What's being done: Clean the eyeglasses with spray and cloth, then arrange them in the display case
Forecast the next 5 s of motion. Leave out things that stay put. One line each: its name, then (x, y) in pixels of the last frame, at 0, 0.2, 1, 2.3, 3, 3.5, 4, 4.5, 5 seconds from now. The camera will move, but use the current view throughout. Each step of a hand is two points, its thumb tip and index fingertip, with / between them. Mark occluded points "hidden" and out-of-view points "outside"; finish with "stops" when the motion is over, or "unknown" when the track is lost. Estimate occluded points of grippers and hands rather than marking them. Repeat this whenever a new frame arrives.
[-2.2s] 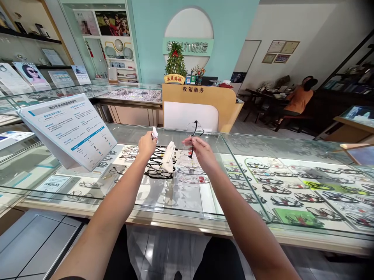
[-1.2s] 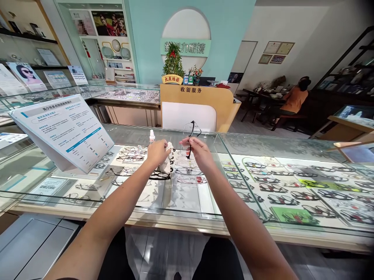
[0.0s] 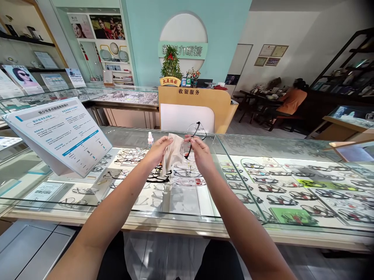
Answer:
beige cleaning cloth: (174, 153) (174, 156) (177, 163) (179, 160) (181, 165) (181, 163) (170, 154) (170, 157) (171, 153)
black half-rim eyeglasses: (193, 138) (193, 139) (190, 139) (189, 139) (190, 140) (191, 140) (183, 147) (182, 148) (179, 151)
left hand: (176, 139)/(171, 142) (179, 140)/(174, 142) (183, 145)/(182, 151) (190, 149)/(188, 148) (192, 156)/(190, 153) (184, 142)/(185, 151) (170, 132)/(175, 141) (179, 143)/(177, 143) (179, 139)/(174, 136)
right hand: (190, 138)/(186, 145) (190, 139)/(185, 145) (188, 141)/(182, 145) (187, 142)/(178, 143) (189, 141)/(189, 145) (190, 142)/(190, 145) (182, 147)/(183, 153) (182, 149)/(183, 153) (178, 152)/(177, 155)

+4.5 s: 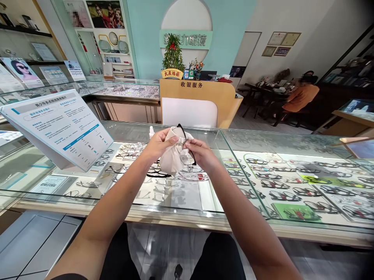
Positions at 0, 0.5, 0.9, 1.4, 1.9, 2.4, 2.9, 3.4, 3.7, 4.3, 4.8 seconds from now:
beige cleaning cloth: (172, 152) (173, 147) (174, 152) (171, 152) (170, 147) (185, 177) (183, 180) stops
black half-rim eyeglasses: (185, 143) (182, 146) (185, 143) (179, 148) (198, 132) (203, 130) (199, 133) (191, 146) (191, 144) (180, 130) (181, 130)
left hand: (181, 137)/(179, 138) (182, 134)/(176, 130) (182, 136)/(175, 123) (177, 129)/(169, 122) (171, 124)/(168, 122) (196, 160)/(197, 154) (184, 141)/(181, 131) (188, 150)/(184, 127) (188, 149)/(179, 127) (176, 135)/(155, 119) (177, 134)/(159, 120)
right hand: (185, 143)/(185, 148) (180, 147)/(179, 150) (185, 142)/(186, 146) (177, 149)/(176, 153) (197, 134)/(197, 139) (205, 129)/(203, 134) (200, 132)/(200, 139) (192, 143)/(194, 151) (202, 134)/(195, 143) (189, 140)/(202, 125) (191, 139)/(203, 126)

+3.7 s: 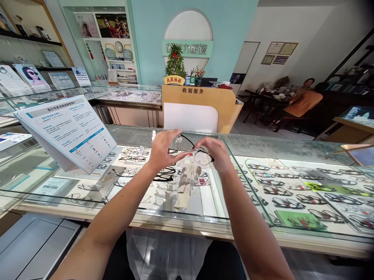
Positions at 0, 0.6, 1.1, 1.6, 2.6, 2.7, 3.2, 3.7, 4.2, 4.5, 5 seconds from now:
black half-rim eyeglasses: (193, 149) (182, 134) (184, 134) (183, 135) (189, 134) stops
left hand: (190, 154)/(182, 132) (179, 139)/(159, 124) (180, 139)/(163, 125) (180, 142)/(161, 126) (183, 141)/(169, 126) (183, 141)/(169, 126) (183, 143)/(167, 124) (184, 144)/(167, 125) (183, 141)/(167, 121) stops
right hand: (204, 139)/(197, 148) (192, 145)/(204, 131) (193, 144)/(205, 131) (194, 144)/(202, 135) (199, 143)/(211, 131) (199, 144)/(212, 130) (196, 143)/(209, 128) stops

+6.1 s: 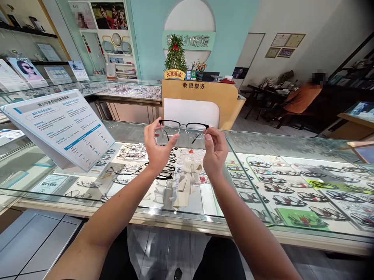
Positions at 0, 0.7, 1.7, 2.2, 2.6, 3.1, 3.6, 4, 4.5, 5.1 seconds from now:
black half-rim eyeglasses: (183, 128) (187, 133) (189, 133) (190, 132) (189, 132) (188, 132) (190, 141) (190, 143) (189, 135) (183, 135)
left hand: (178, 135)/(161, 118) (183, 140)/(164, 120) (183, 140)/(167, 121) (185, 139)/(169, 123) (184, 140)/(169, 125) (184, 139)/(168, 126) (189, 145)/(180, 125) (188, 145)/(181, 124) (190, 142)/(186, 147) (187, 138)/(185, 139)
right hand: (207, 136)/(205, 129) (212, 131)/(206, 131) (215, 131)/(210, 130) (216, 130)/(211, 131) (213, 130)/(208, 132) (209, 130)/(207, 134) (194, 138)/(193, 142) (191, 142)/(190, 146) (192, 138)/(190, 139) (188, 143)/(184, 140)

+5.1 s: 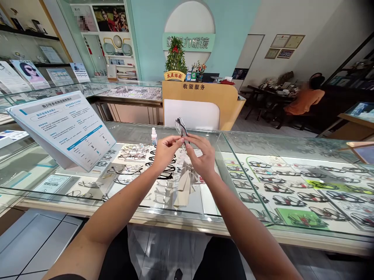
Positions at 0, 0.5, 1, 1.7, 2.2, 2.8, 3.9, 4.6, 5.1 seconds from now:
black half-rim eyeglasses: (183, 135) (184, 140) (138, 154) (132, 157) (133, 155) hidden hidden hidden hidden
thin brown-framed eyeglasses: hidden hidden hidden hidden hidden (136, 154) (180, 143) (187, 139) (187, 139)
left hand: (186, 139)/(184, 140) (187, 141)/(183, 145) (145, 151)/(145, 153) (128, 161)/(129, 162) (128, 156)/(128, 156) (130, 157)/(130, 156) (182, 147)/(174, 148) (124, 163)/(124, 166) (126, 163)/(128, 165)
right hand: (188, 144)/(184, 140) (196, 140)/(199, 146) (196, 140)/(197, 144) (193, 144)/(194, 146) (193, 144)/(194, 146) (192, 143)/(193, 146) (178, 147)/(181, 153) (186, 141)/(188, 146) (187, 139)/(189, 146)

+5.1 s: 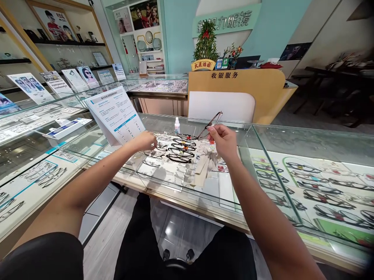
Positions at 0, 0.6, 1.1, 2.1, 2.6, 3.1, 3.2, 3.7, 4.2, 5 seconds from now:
thin brown-framed eyeglasses: (209, 126) (210, 125) (214, 125) (209, 127) (206, 131) (203, 135) stops
left hand: (153, 147)/(154, 149) (160, 141)/(159, 141) (195, 131)/(191, 131) (193, 134)/(189, 134) (197, 136)/(193, 136) (200, 136)/(195, 137) (200, 135)/(196, 137) (199, 134)/(195, 136) (201, 134)/(197, 136) (203, 136)/(198, 136)
right hand: (208, 126)/(210, 134) (211, 124)/(211, 132) (215, 123)/(215, 133) (209, 126)/(211, 135) (207, 128)/(208, 137) (203, 130)/(206, 140) stops

